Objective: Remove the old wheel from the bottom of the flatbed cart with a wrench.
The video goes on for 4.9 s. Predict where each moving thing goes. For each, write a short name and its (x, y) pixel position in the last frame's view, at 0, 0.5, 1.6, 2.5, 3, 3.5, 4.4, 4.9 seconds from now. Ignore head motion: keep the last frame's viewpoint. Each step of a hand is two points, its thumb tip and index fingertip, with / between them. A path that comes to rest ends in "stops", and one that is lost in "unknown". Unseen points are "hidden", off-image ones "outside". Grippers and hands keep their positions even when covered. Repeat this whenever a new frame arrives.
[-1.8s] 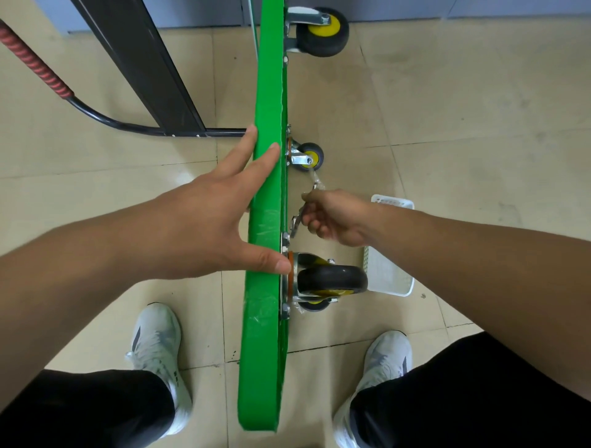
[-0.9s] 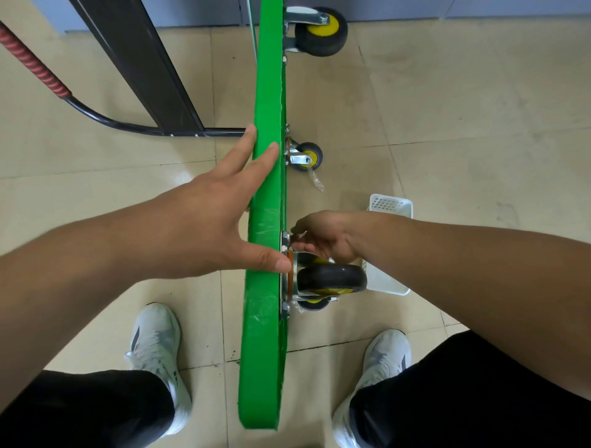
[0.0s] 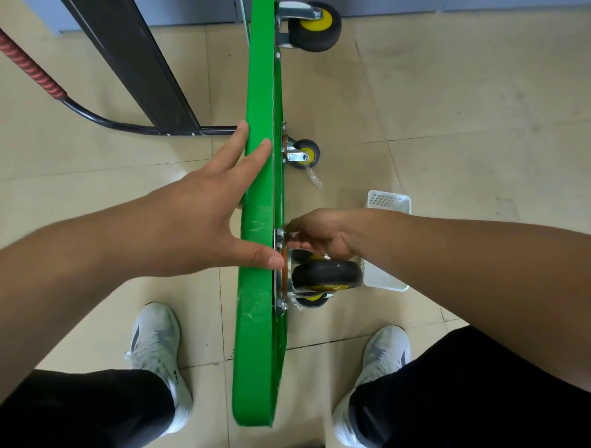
silver wrench: (289, 235) (290, 239) (290, 194) (298, 222) (291, 237) (288, 219) hidden hidden
right hand: (286, 228)/(282, 239) (284, 235)/(280, 243) (279, 191)/(283, 211) (294, 217)/(292, 235) (284, 236)/(278, 238) (281, 218)/(286, 232) unknown

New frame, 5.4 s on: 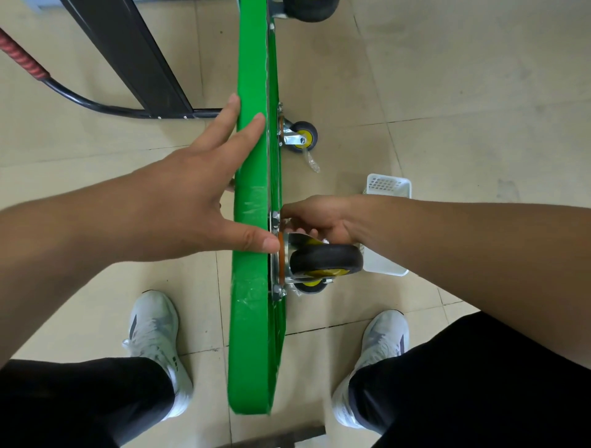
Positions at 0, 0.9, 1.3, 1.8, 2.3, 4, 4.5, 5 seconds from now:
silver wrench: (286, 223) (283, 175) (287, 156) (288, 158) (297, 179) (287, 203) (288, 210) (288, 217)
left hand: (287, 252)/(269, 108) (278, 253)/(268, 109) (280, 254)/(267, 110) (278, 255)/(268, 112) (282, 257)/(270, 104) (278, 250)/(278, 115) stops
right hand: (275, 212)/(280, 223) (269, 177)/(287, 191) (282, 162)/(288, 178) (281, 167)/(291, 180) (295, 165)/(296, 183) (282, 201)/(288, 209) unknown

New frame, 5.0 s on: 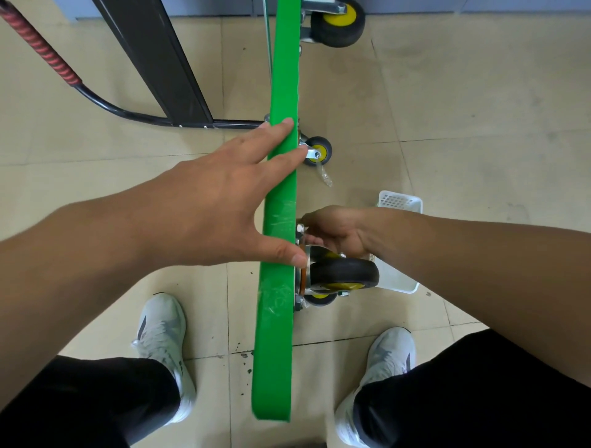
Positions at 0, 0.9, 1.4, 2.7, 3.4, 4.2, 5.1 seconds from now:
silver wrench: (304, 230) (303, 200) (305, 180) (305, 230) (305, 238) (305, 184) (317, 184)
left hand: (313, 263)/(309, 138) (312, 262)/(307, 141) (314, 265)/(308, 139) (319, 267)/(302, 128) stops
right hand: (297, 226)/(292, 235) (295, 198)/(294, 219) (295, 184)/(299, 203) (302, 226)/(300, 234) (299, 226)/(296, 237) (297, 186)/(301, 208) (313, 173)/(316, 194)

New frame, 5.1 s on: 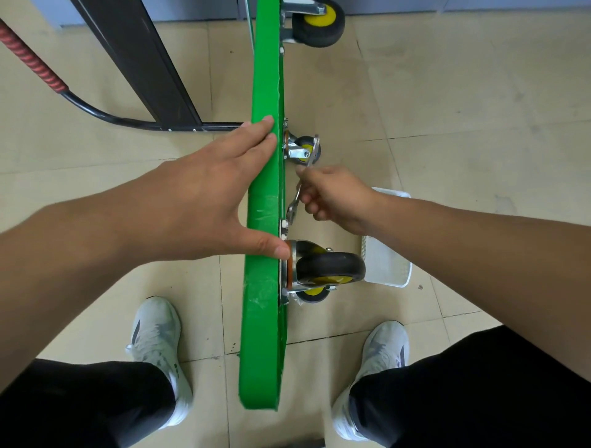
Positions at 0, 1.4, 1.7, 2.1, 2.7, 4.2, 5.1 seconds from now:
silver wrench: (303, 180) (295, 230) (296, 227) (295, 232) (292, 222) (300, 170) (294, 224)
right hand: (299, 170)/(303, 190) (286, 228)/(284, 239) (288, 223)/(288, 234) (289, 228)/(290, 240) (289, 217)/(290, 229) (288, 192)/(298, 205) (292, 218)/(295, 230)

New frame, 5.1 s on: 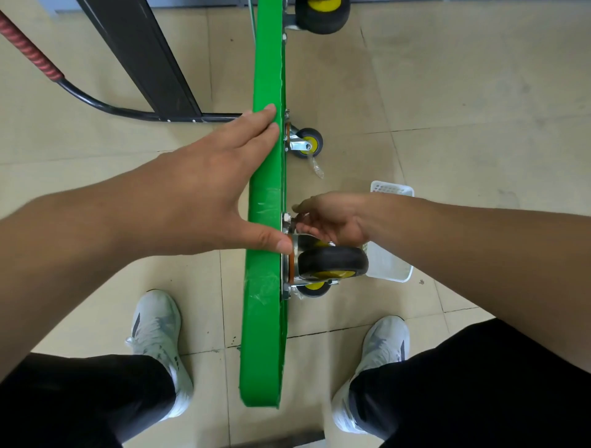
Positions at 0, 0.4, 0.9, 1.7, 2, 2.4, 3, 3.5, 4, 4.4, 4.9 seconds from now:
silver wrench: (295, 217) (296, 224) (295, 224) (295, 224) (295, 224) (295, 224) (296, 206) (300, 199) (295, 193) (297, 170) (295, 157)
right hand: (294, 212)/(296, 223) (294, 220)/(293, 230) (291, 221)/(287, 230) (286, 218)/(281, 226) unknown

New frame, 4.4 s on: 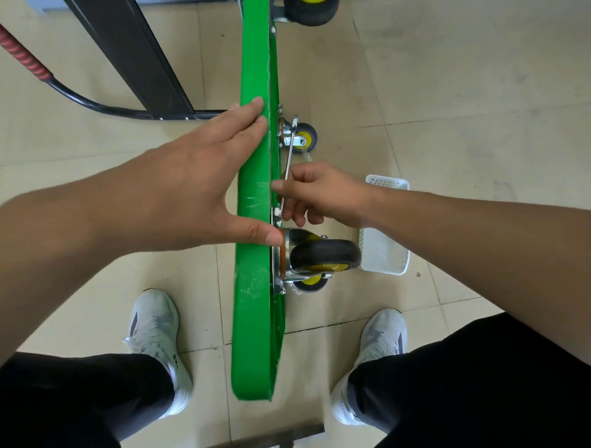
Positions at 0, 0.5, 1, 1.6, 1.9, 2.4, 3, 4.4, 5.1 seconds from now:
silver wrench: (288, 164) (286, 151) (297, 167) (293, 204) (287, 215) (287, 220) (287, 218) (289, 154) (305, 154)
right hand: (273, 186)/(282, 199) (276, 182)/(289, 192) (284, 175)/(293, 190) (286, 205)/(287, 216) (282, 212)/(281, 220) (276, 213)/(270, 219) (277, 211)/(280, 219) (273, 183)/(284, 189) (291, 157)/(295, 181)

